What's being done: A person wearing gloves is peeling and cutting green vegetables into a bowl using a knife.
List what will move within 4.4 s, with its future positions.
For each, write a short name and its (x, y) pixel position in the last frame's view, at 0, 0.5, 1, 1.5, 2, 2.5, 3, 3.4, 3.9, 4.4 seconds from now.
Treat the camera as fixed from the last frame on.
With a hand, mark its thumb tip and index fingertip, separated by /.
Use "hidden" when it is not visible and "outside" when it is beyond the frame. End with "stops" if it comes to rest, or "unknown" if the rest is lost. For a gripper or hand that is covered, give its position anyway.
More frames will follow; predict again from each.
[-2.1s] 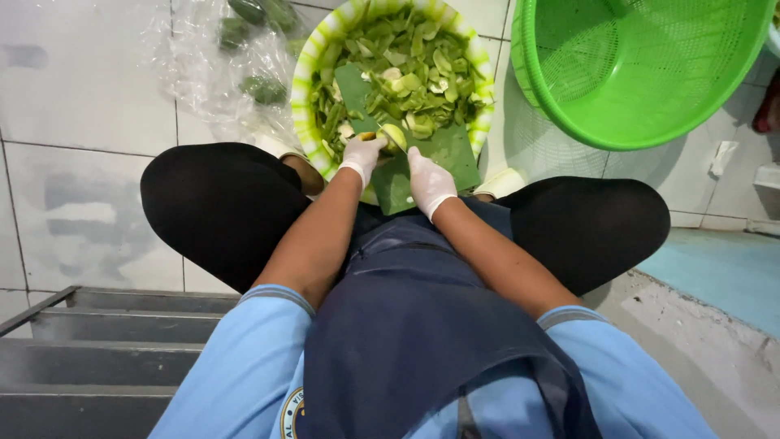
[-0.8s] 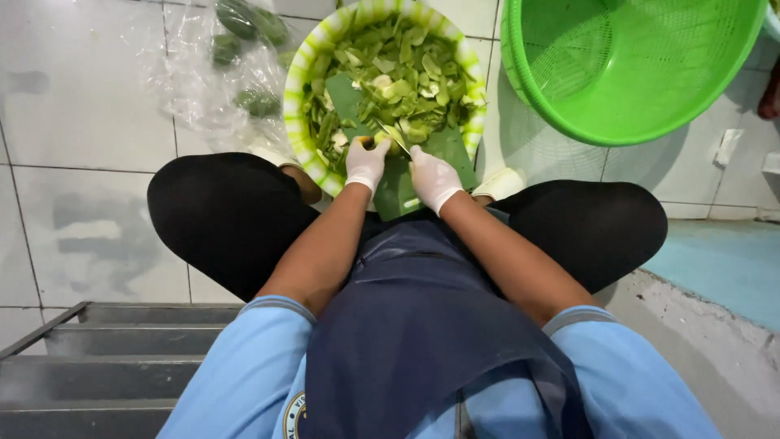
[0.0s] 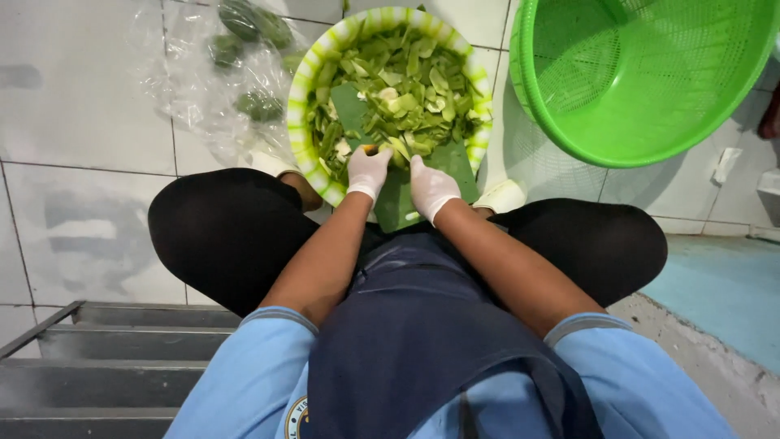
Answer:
green-handled knife: (403, 151) (401, 161) (407, 159) (442, 156) (460, 181) (421, 210) (384, 213) (365, 211) (371, 190) (372, 172)
peeled chayote half: (390, 152) (388, 158) (388, 160) (394, 171) (399, 153) (363, 165) (348, 158) (340, 161) (351, 162) (355, 163)
left hand: (391, 148)/(380, 150) (393, 156)/(379, 153) (391, 162)/(375, 148) (397, 176)/(394, 162) (406, 155)/(397, 123) (347, 134)/(363, 132) (310, 127)/(343, 127) (303, 138)/(338, 135) (313, 140)/(346, 137) (324, 141)/(352, 145)
right hand: (423, 182)/(418, 161) (421, 183)/(415, 170) (421, 179)/(422, 164) (433, 165)/(433, 155) (439, 171)/(432, 187) (408, 187)/(398, 157) (366, 215)/(368, 164) (349, 213)/(357, 156) (361, 190)/(362, 155) (368, 177)/(375, 156)

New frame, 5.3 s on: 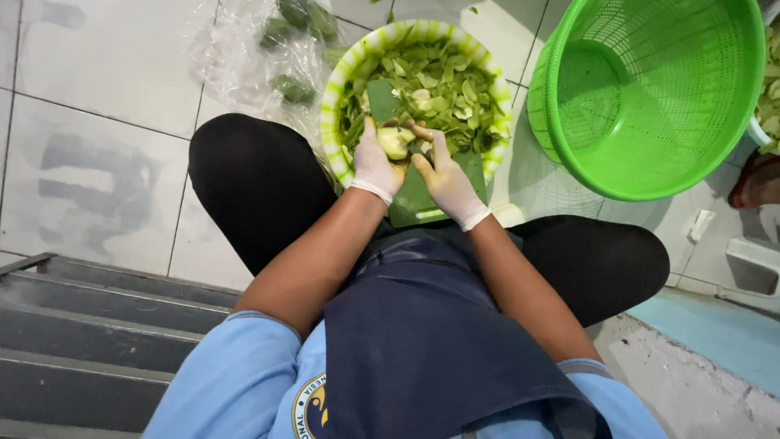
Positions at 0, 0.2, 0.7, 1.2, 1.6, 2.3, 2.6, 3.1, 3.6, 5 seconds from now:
green-handled knife: (422, 150) (421, 142) (450, 197) (419, 164) (409, 153) (413, 155) (423, 168) (414, 157) (420, 152) (532, 183)
peeled chayote half: (395, 141) (395, 144) (381, 132) (395, 127) (391, 131) (394, 134) (392, 135) (395, 141) (390, 143) (573, 126)
left hand: (365, 117)/(392, 123) (368, 118)/(390, 128) (347, 103)/(383, 106) (374, 93)/(404, 101) (367, 106)/(389, 112) (379, 103)/(395, 111) (369, 102)/(392, 111) (377, 107)/(399, 121) (367, 112)/(389, 121) (431, 133)/(424, 128)
right hand: (408, 150)/(412, 124) (416, 142)/(419, 128) (425, 141)/(420, 124) (408, 169)/(407, 130) (401, 154)/(399, 130) (407, 162)/(406, 137) (414, 161)/(406, 142) (411, 165)/(408, 139) (411, 158)/(411, 141) (574, 143)/(564, 134)

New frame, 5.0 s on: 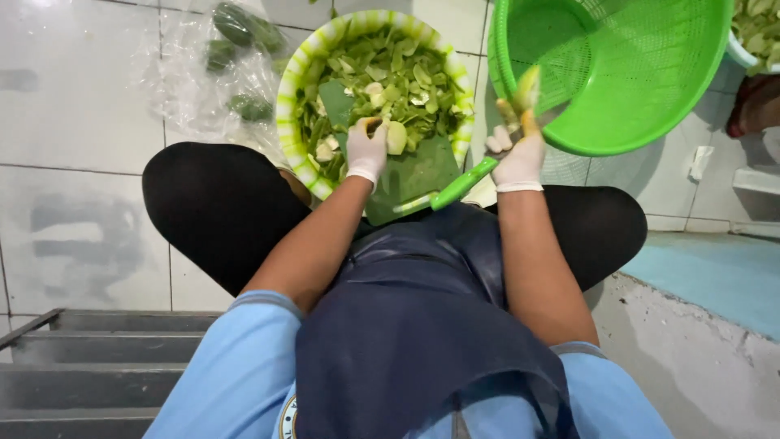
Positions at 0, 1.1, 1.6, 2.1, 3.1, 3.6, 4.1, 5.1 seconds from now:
green-handled knife: (494, 159) (458, 190) (394, 149) (380, 145) (378, 150) (385, 150) (370, 156) (416, 175)
peeled chayote half: (526, 90) (519, 68) stops
peeled chayote half: (395, 137) (396, 126) (365, 117) (366, 113) (363, 134) stops
left hand: (387, 125)/(380, 121) (398, 111)/(398, 104) (346, 79)/(378, 87) (347, 83)/(371, 95) (341, 98)/(363, 115) (345, 95)/(359, 116) (336, 112)/(359, 121) (331, 104)/(357, 112)
right hand: (528, 109)/(516, 102) (451, 121)/(441, 100) (387, 156)/(382, 112) (376, 155)/(372, 118) (372, 159)/(371, 138) (376, 156)/(371, 135) (363, 159)/(366, 131) (398, 150)/(408, 134)

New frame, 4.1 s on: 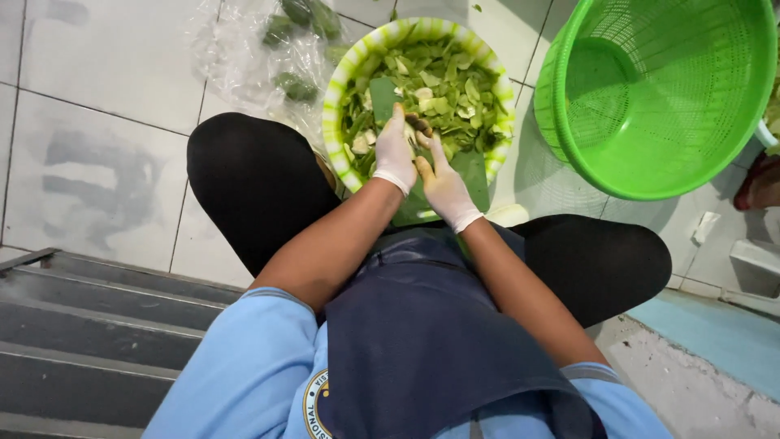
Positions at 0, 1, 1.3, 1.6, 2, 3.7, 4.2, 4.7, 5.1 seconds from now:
green-handled knife: (423, 154) (461, 181) (463, 192) (470, 193) (535, 172) (510, 180) (495, 178) (471, 175) (489, 184)
peeled chayote half: (411, 134) (405, 128) (410, 130) (448, 137) (570, 103) (590, 82) stops
clear plastic bag of chayotes: (271, 59) (271, 59) (271, 59) (271, 59) (271, 59) (213, 33) (135, 61) (153, 117) (172, 110)
left hand: (396, 105)/(415, 119) (391, 97)/(413, 110) (393, 105)/(412, 115) (408, 115)/(416, 106) (320, 95)/(312, 97) (139, 8)/(143, 15) (152, 82)/(140, 70) (202, 161)/(207, 152) (208, 161)/(216, 145)
right hand: (417, 155)/(423, 129) (449, 154)/(461, 140) (442, 148)/(443, 136) (456, 136)/(457, 134) (574, 121)/(556, 106) (518, 123)/(504, 120) (494, 127)/(480, 126) (458, 123)/(453, 125) (476, 136)/(467, 137)

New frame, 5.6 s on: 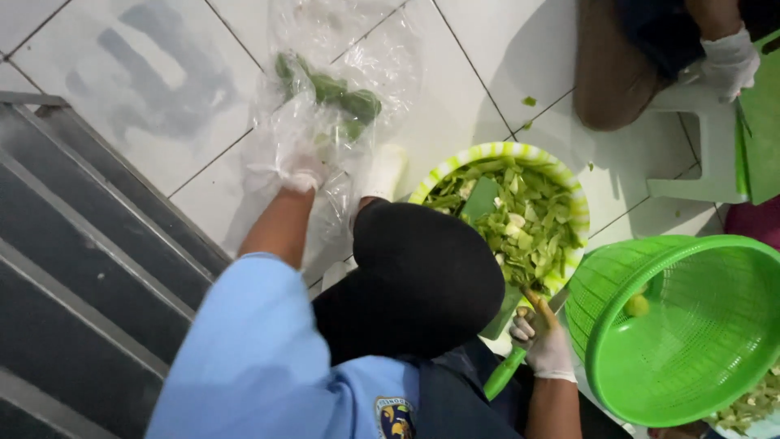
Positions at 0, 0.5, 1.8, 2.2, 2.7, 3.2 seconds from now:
green-handled knife: (522, 345) (540, 332) (603, 403) (581, 385) (567, 385) (562, 379)
clear plastic bag of chayotes: (329, 104) (329, 104) (329, 104) (329, 104) (329, 104) (316, 144)
whole green chayote: hidden (407, 123) (601, 231) (331, 194) (306, 138) (294, 142)
left hand: (325, 157)/(322, 153) (409, 138)/(414, 91) (590, 266)/(600, 200) (341, 213)/(340, 175) (322, 145)/(273, 144) (267, 191)/(262, 186)
right hand: (540, 299)/(523, 290) (573, 294)/(552, 277) (669, 389)/(623, 349) (641, 370)/(599, 342) (623, 362)/(583, 338) (613, 354)/(572, 329)

